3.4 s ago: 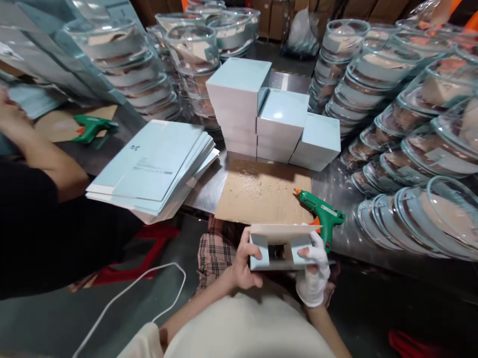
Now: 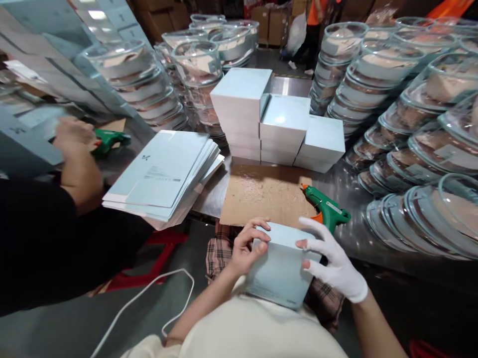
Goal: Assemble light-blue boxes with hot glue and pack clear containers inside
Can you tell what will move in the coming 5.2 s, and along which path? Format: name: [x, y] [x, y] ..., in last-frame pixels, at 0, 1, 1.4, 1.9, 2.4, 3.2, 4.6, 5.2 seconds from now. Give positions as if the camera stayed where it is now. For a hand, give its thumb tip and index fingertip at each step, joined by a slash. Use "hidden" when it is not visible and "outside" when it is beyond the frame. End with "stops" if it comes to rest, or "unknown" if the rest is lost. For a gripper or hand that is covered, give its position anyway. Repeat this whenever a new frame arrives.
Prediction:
green hot glue gun: [326, 207] [326, 207] [326, 207] [326, 207] [326, 207] [326, 207] [367, 218] [308, 260]
light-blue cardboard box: [281, 266] [305, 240] [304, 277] [294, 249] [286, 226] [288, 217] [278, 249] [286, 252]
clear lidded container: [459, 210] [459, 210] [459, 210] outside [425, 265] [276, 226] hidden hidden
left hand: [262, 245]/[263, 242] [251, 239]/[233, 228] [280, 280]/[278, 233] unknown
right hand: [305, 261]/[302, 244] [334, 260]/[332, 236] [355, 266]/[348, 230] [442, 224]/[459, 190] [404, 287]/[461, 237] [339, 244]/[353, 208] [333, 239]/[334, 242] [299, 262]/[302, 259]

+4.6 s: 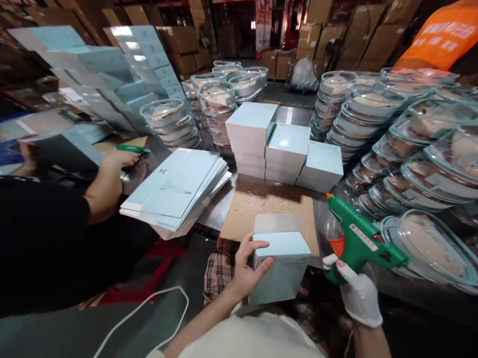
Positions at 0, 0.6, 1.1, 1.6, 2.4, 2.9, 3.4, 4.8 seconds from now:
green hot glue gun: [360, 236] [305, 272] [335, 242] [313, 226] stops
light-blue cardboard box: [278, 264] [286, 266] [280, 264] [288, 269] [275, 257] [304, 200] [327, 153] [327, 153]
light-blue cardboard box: [170, 184] [170, 184] [170, 184] [170, 184] [170, 184] [170, 184] [167, 177] [300, 275]
left hand: [271, 259]/[267, 247] [287, 263]/[282, 251] [276, 259]/[271, 248] [279, 267]/[274, 252] [251, 232]/[249, 218] [182, 158]/[166, 145] [175, 169]/[141, 155] unknown
right hand: [332, 258]/[333, 262] [298, 280]/[301, 277] [322, 252]/[321, 257] [308, 235]/[308, 226] [295, 269]/[306, 243] unknown

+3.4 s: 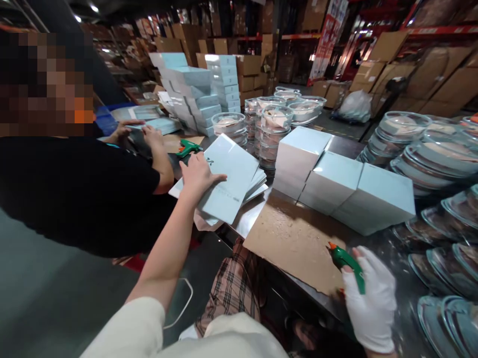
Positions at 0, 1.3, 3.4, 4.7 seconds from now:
green hot glue gun: [345, 261] [345, 261] [380, 319] [362, 280]
light-blue cardboard box: [223, 179] [327, 325] [299, 300] [298, 304]
right hand: [351, 263]/[357, 244] outside/[341, 314] [351, 320]/[349, 323] [346, 329]/[356, 318]

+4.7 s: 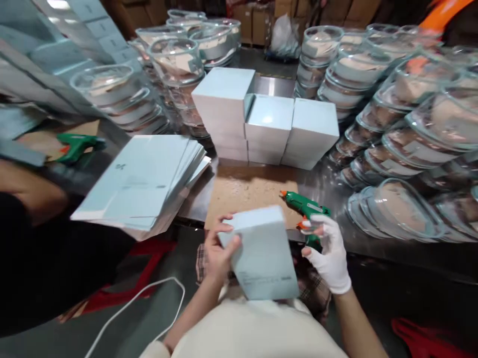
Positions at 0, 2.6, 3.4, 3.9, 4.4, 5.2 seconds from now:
green hot glue gun: [308, 208] [308, 208] [325, 207] [314, 249] [324, 238] [309, 211]
light-blue cardboard box: [261, 254] [284, 230] [261, 244] [272, 246] [273, 243] [278, 252]
left hand: [239, 236]/[231, 232] [261, 255]/[253, 224] [254, 238]/[248, 229] [276, 238]/[270, 228] [270, 238]/[262, 227] [265, 242]/[255, 224]
right hand: [301, 251]/[308, 237] [305, 227]/[319, 206] [319, 225]/[322, 223] [305, 257]/[303, 246] [310, 253]/[317, 250] [304, 217]/[294, 213]

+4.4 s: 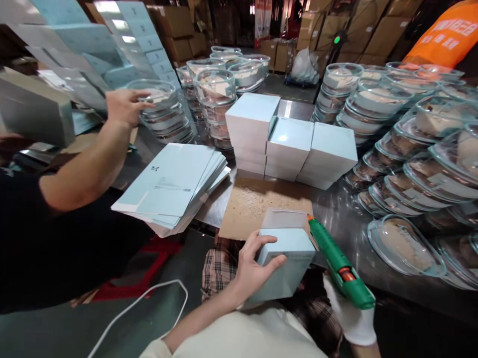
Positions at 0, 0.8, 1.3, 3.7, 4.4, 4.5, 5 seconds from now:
green hot glue gun: [339, 263] [327, 231] stops
light-blue cardboard box: [284, 261] [288, 270] [282, 278] [295, 122] stops
light-blue cardboard box: [163, 182] [163, 182] [163, 182] [184, 156] [259, 288] [259, 288] [268, 280]
left hand: [282, 255]/[275, 242] [279, 258]/[268, 238] [275, 257]/[272, 252] [168, 163]/[125, 142] [248, 285]/[250, 249] [247, 287]/[251, 249] [250, 295]/[257, 257]
right hand: [322, 277]/[329, 275] [320, 238]/[308, 232] [303, 267]/[295, 257] [361, 171]/[369, 160] [301, 272]/[290, 270] [300, 275]/[287, 273] [322, 305]/[306, 281]

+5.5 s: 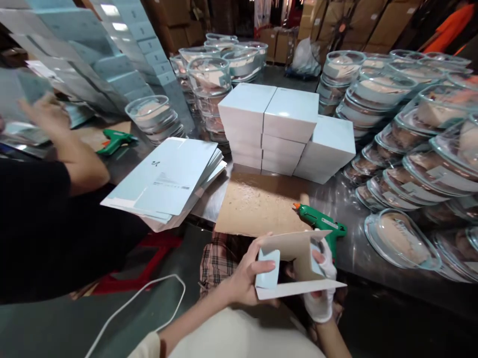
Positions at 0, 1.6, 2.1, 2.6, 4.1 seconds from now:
light-blue cardboard box: [294, 266] [275, 265] [278, 259] [273, 261] [275, 281]
left hand: [278, 310]/[277, 265] [285, 257]/[281, 244] [278, 255]/[274, 243] [266, 255]/[264, 242] [262, 252]/[262, 249]

